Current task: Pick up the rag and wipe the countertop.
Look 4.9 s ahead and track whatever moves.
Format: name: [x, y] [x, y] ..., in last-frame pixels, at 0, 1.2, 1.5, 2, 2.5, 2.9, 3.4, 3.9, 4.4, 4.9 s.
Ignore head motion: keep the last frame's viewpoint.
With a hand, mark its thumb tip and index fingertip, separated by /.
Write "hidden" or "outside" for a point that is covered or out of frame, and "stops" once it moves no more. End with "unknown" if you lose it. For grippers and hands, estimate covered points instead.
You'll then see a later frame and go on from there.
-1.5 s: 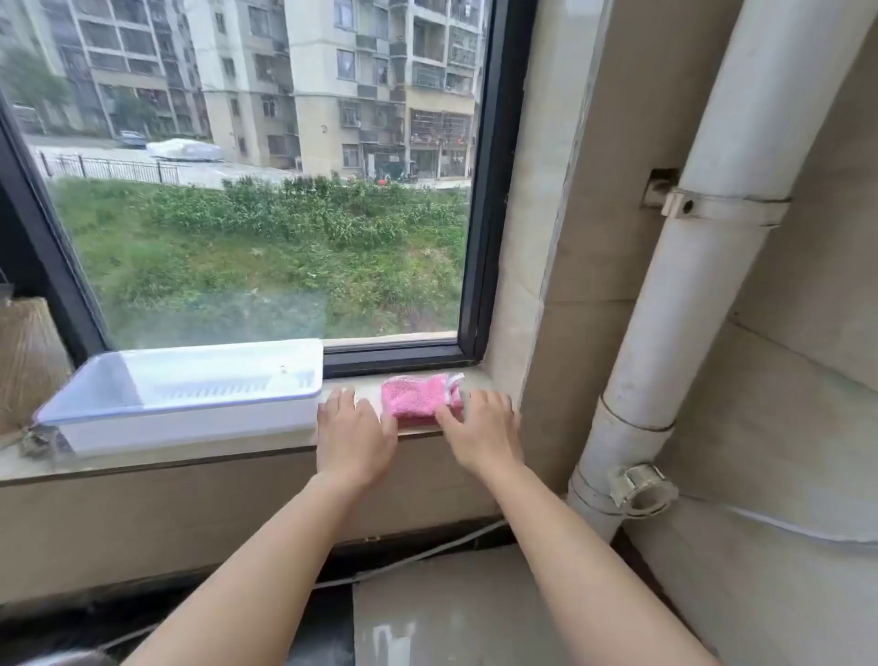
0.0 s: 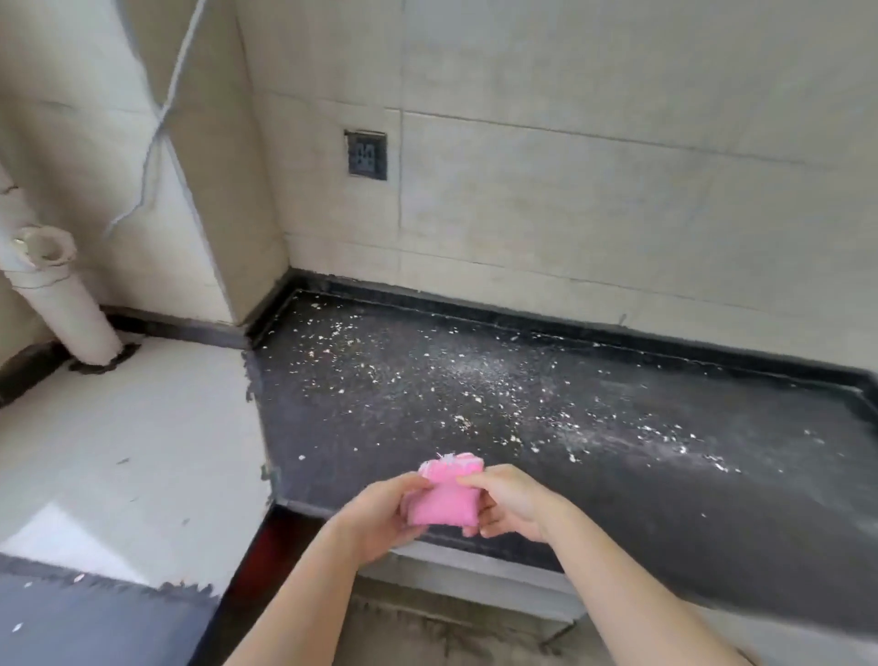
pink rag: [446, 493] outside outside outside [839, 423] [824, 415] outside [803, 403] [794, 380] [841, 387]
left hand: [434, 485]/[440, 489] outside [794, 435]/[783, 425] [717, 414]/[687, 398] [717, 415]/[688, 404] [715, 414]/[686, 400] [714, 414]/[685, 401] [716, 413]/[687, 400] [712, 419]/[683, 405] [718, 409]/[688, 394]
right hand: [457, 486]/[455, 498] outside outside outside [849, 423]/[830, 423] [838, 424]/[826, 412] outside [813, 401]/[791, 389] [796, 394]/[792, 384] [850, 387]/[840, 391]

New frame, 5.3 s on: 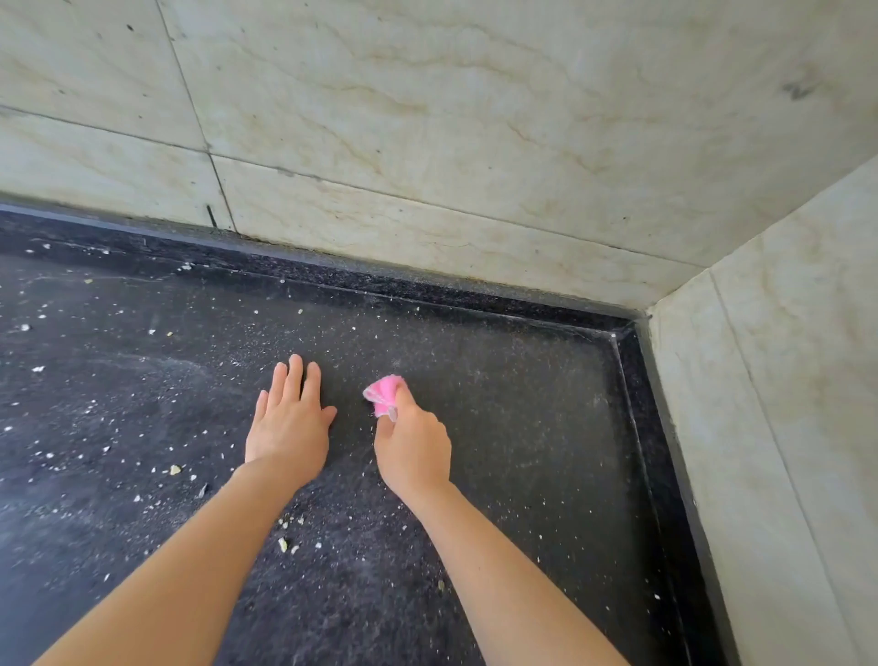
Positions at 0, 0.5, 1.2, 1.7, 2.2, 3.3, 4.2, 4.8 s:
pink rag: [384, 397] [629, 473] [383, 518] [522, 440] [370, 499] [668, 575] [674, 630] outside
left hand: [328, 398]/[309, 356] [291, 542]/[247, 491] [292, 561]/[220, 505] [291, 557]/[218, 501] [287, 561]/[215, 503] [322, 635]/[255, 580] stops
right hand: [392, 411]/[392, 378] [639, 487]/[640, 468] [399, 537]/[380, 513] [528, 459]/[520, 444] [376, 521]/[356, 493] [684, 606]/[678, 590] [689, 652]/[684, 617] outside

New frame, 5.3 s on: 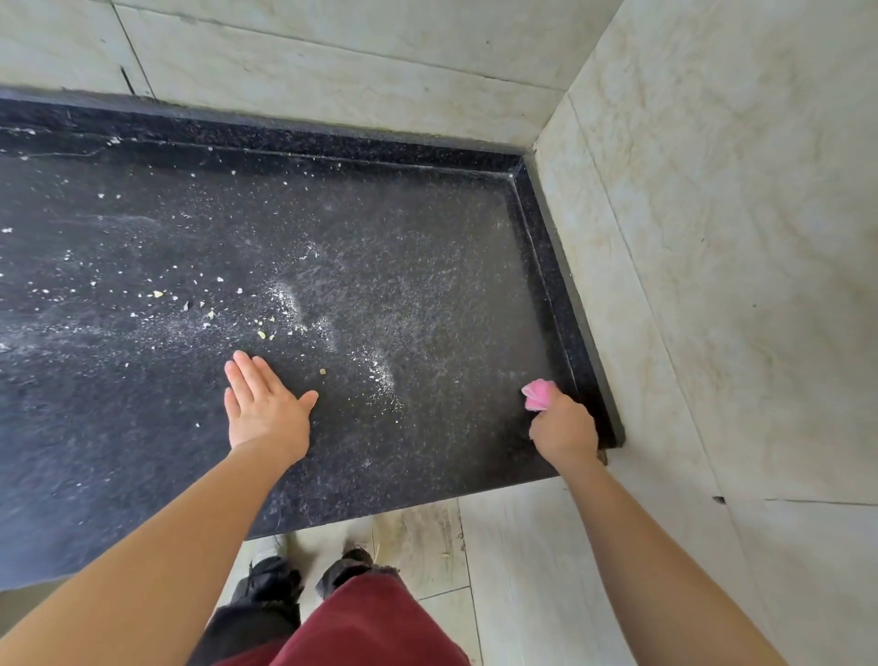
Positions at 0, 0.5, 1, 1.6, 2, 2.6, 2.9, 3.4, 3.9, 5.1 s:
pink rag: [538, 395] [369, 436] [335, 436] [484, 375] [263, 386] [369, 323] [242, 342] [388, 283] [261, 301] [215, 400]
left hand: [309, 386]/[250, 357] [264, 404]/[229, 363] [202, 428]/[157, 386] [203, 424]/[158, 383] [202, 420]/[155, 377] [201, 420]/[152, 377] [202, 419]/[152, 375] [199, 420]/[150, 377] [186, 416]/[147, 373] [36, 448]/outside
right hand: [545, 419]/[539, 386] [381, 453]/[361, 424] [340, 463]/[345, 428] [472, 403]/[484, 373] [271, 400]/[267, 366] [377, 334]/[374, 314] [255, 347]/[238, 333] [397, 293]/[392, 288] [261, 310]/[251, 300] [222, 425]/[206, 395]

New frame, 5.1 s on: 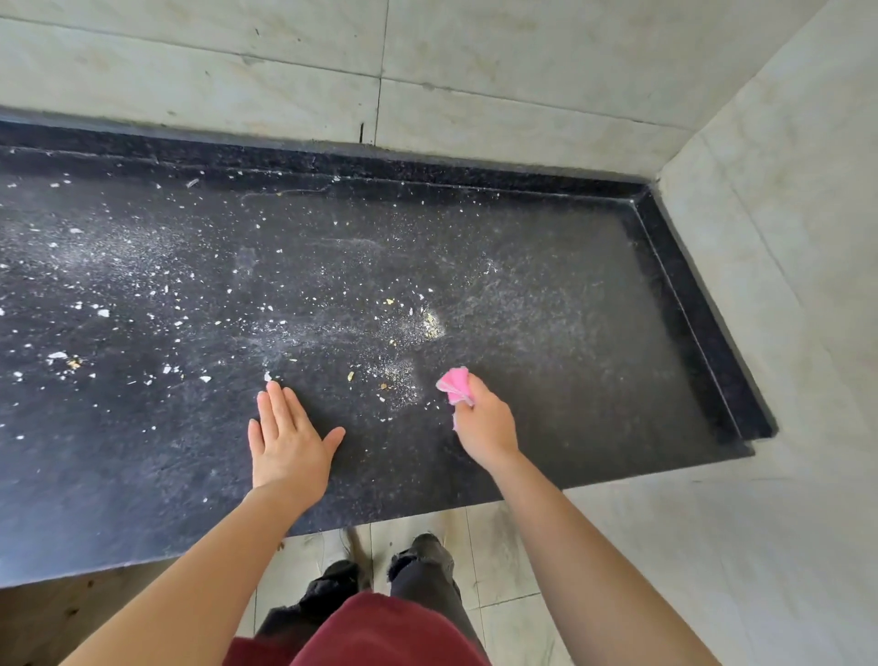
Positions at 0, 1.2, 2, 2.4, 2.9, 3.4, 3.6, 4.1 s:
pink rag: [456, 387] [501, 431] [482, 379] [324, 405] [487, 306] [397, 333] [430, 330] [438, 279]
left hand: [335, 421]/[280, 388] [339, 421]/[281, 386] [285, 413]/[245, 375] [284, 412]/[246, 376] [301, 357]/[246, 331] [305, 359]/[250, 333] [305, 357]/[250, 332] [301, 317]/[258, 297]
right hand: [466, 407]/[445, 383] [511, 458]/[489, 416] [491, 394]/[473, 376] [343, 414]/[317, 391] [497, 318]/[484, 304] [412, 344]/[386, 330] [443, 340]/[427, 325] [449, 291]/[432, 291]

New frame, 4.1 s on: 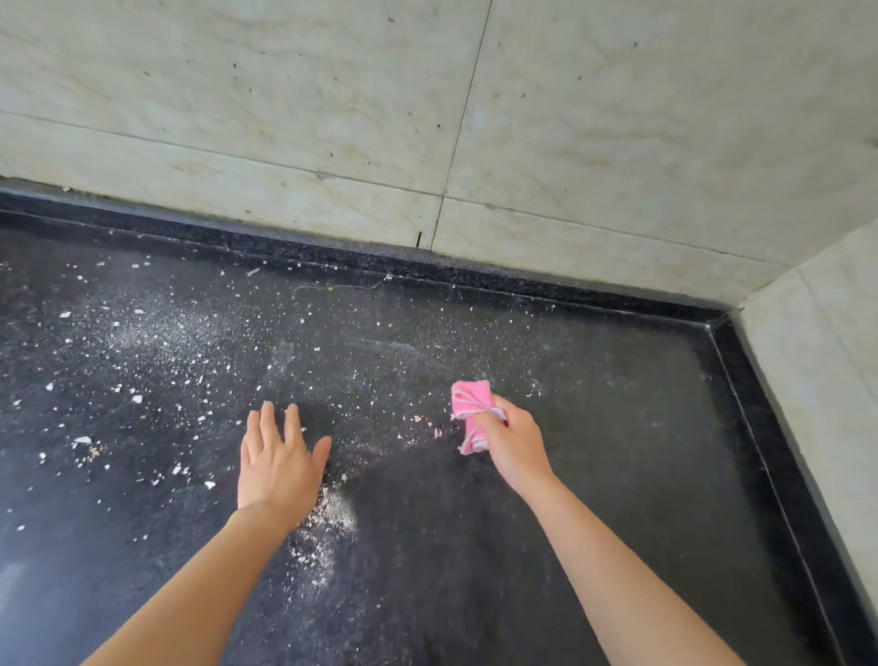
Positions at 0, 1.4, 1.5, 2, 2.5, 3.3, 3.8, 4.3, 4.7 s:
pink rag: [472, 408] [432, 408] [393, 423] [575, 343] [539, 338] [534, 302] [471, 296] [429, 297] [406, 306]
left hand: [321, 430]/[284, 399] [346, 401]/[308, 379] [347, 403]/[308, 380] [350, 387]/[309, 387] [347, 409]/[315, 406] [347, 396]/[311, 400] [349, 383]/[313, 386] stops
right hand: [482, 424]/[463, 420] [446, 434]/[422, 406] [408, 440]/[384, 422] [583, 352]/[573, 339] [550, 355]/[530, 334] [540, 314]/[533, 306] [479, 305]/[465, 305] [441, 304]/[428, 301] [424, 314]/[406, 322]

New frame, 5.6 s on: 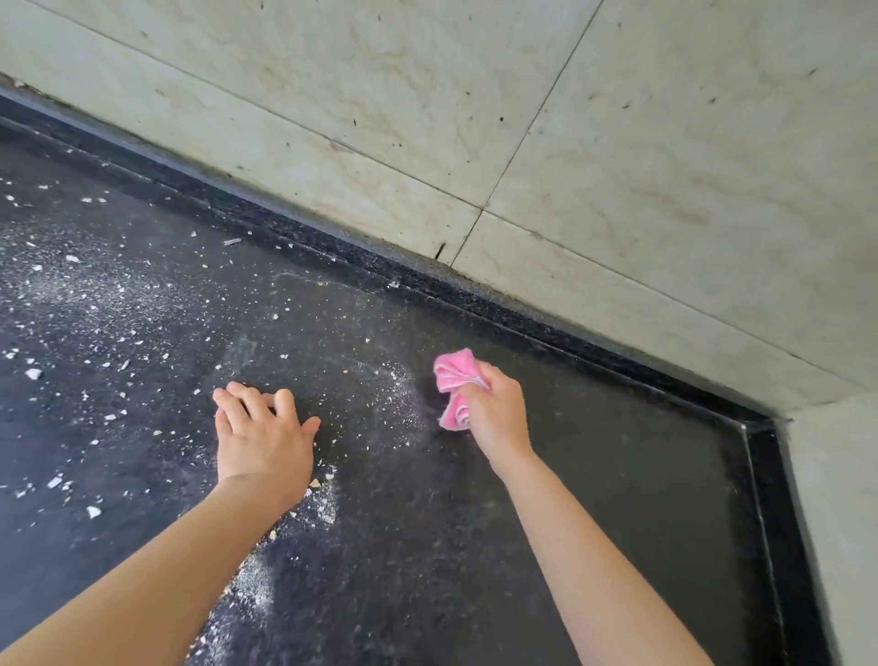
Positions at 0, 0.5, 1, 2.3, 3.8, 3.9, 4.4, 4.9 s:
pink rag: [457, 380] [456, 392] [490, 355] [208, 511] [383, 331] [324, 343] [446, 309] [396, 285]
left hand: [307, 413]/[263, 401] [307, 410]/[264, 398] [182, 449]/[154, 408] [28, 514]/[31, 466] [38, 358]/outside [36, 356]/outside [29, 339]/outside [14, 322]/outside
right hand: [468, 399]/[443, 373] [469, 427]/[445, 388] [507, 376]/[485, 348] [214, 538]/[197, 497] [385, 353]/[392, 326] [329, 368]/[333, 329] [445, 312]/[450, 315] [400, 298]/[396, 296]

